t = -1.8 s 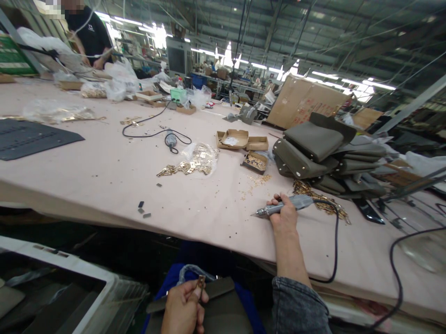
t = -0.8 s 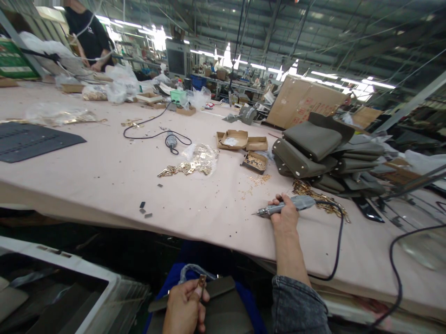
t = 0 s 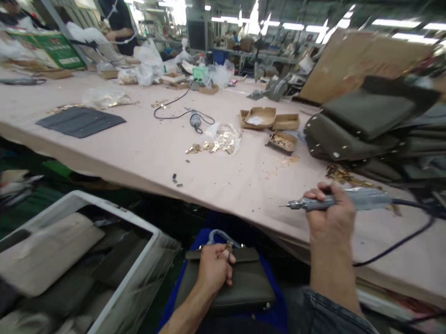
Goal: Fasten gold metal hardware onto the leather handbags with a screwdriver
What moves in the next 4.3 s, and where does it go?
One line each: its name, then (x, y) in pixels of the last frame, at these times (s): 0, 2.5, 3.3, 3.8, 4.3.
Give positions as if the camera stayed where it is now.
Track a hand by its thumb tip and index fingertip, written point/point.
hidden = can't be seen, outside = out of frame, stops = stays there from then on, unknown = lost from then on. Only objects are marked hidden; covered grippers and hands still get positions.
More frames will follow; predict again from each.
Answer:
grey electric screwdriver: (338, 200) (365, 219) (320, 188) (306, 179) (306, 179)
olive leather handbag: (226, 281) (234, 280) (233, 270) stops
right hand: (328, 185)/(332, 189) (346, 203)/(346, 208) unknown

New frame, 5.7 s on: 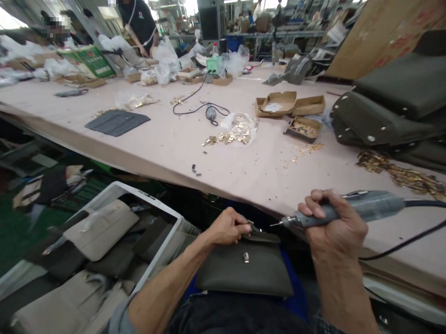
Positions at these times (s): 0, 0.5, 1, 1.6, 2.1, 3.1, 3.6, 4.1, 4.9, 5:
grey electric screwdriver: (345, 210) (302, 225) (299, 225) (289, 222) (281, 225) (279, 224) (275, 224) (264, 229) (257, 219) (253, 220)
olive leather handbag: (244, 266) (242, 264) (238, 264) (237, 261) (236, 261) (235, 260) (234, 260) (234, 262) stops
left hand: (252, 230)/(249, 239) (248, 224)/(244, 230) (241, 229)/(235, 231) (239, 230)/(243, 228) (240, 229)/(243, 227) (239, 228)/(243, 227) (238, 227)/(242, 227) (239, 229)/(241, 229) stops
right hand: (329, 194)/(331, 200) (280, 210)/(281, 215) (279, 211)/(279, 216) (269, 210)/(271, 214) (260, 212)/(263, 217) (259, 211)/(261, 216) (254, 212)/(256, 215) (238, 220)/(239, 228) (233, 217)/(237, 225) (228, 220)/(232, 225)

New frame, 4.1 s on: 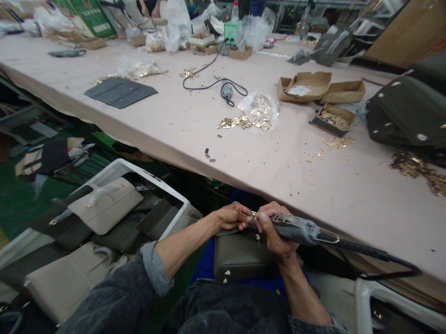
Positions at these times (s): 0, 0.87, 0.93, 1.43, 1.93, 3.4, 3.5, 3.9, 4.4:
grey electric screwdriver: (289, 227) (281, 214) (276, 215) (272, 214) (275, 218) (366, 185) stops
olive leather handbag: (247, 254) (248, 255) (248, 255) (248, 255) (248, 256) hidden (310, 270) outside outside
right hand: (262, 215)/(262, 224) (257, 211)/(259, 220) (250, 214)/(254, 220) (247, 214)/(252, 220) (251, 224)/(256, 230) (345, 267)/(351, 257) (336, 293)/(342, 270) outside unknown

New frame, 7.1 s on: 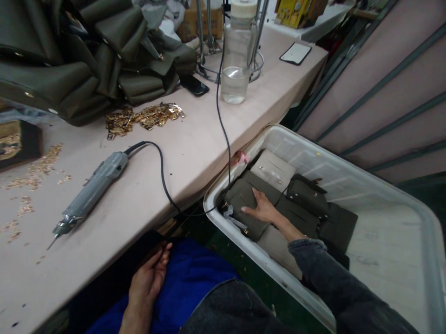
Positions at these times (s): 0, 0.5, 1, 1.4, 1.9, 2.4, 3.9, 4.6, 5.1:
left hand: (164, 254)/(164, 244) (163, 255)/(163, 245) (162, 255)/(163, 246) (161, 257)/(161, 246) (164, 251)/(164, 240) (160, 255)/(159, 245) (105, 320)/(105, 310) (126, 293)/(124, 285) (123, 302)/(124, 293)
right hand: (244, 211)/(250, 191) (236, 220)/(232, 202) (230, 217)/(227, 214) (230, 216)/(225, 211) (233, 203)/(240, 200) (231, 210)/(240, 192) (238, 209)/(237, 199) (228, 216)/(227, 205) (231, 213)/(230, 204)

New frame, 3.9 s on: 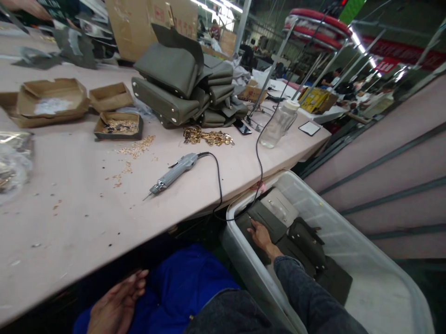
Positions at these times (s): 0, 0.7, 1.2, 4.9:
left hand: (138, 283)/(137, 275) (153, 268)/(151, 261) (156, 272)/(152, 268) unknown
right hand: (249, 229)/(249, 221) (239, 233)/(239, 224) (242, 232)/(242, 224) unknown

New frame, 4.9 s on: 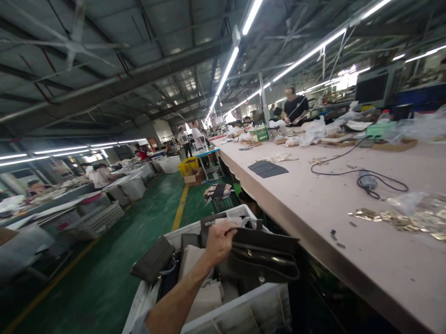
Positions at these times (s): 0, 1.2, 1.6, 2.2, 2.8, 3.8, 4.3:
dark olive leather handbag: (259, 257) hidden hidden outside hidden outside outside

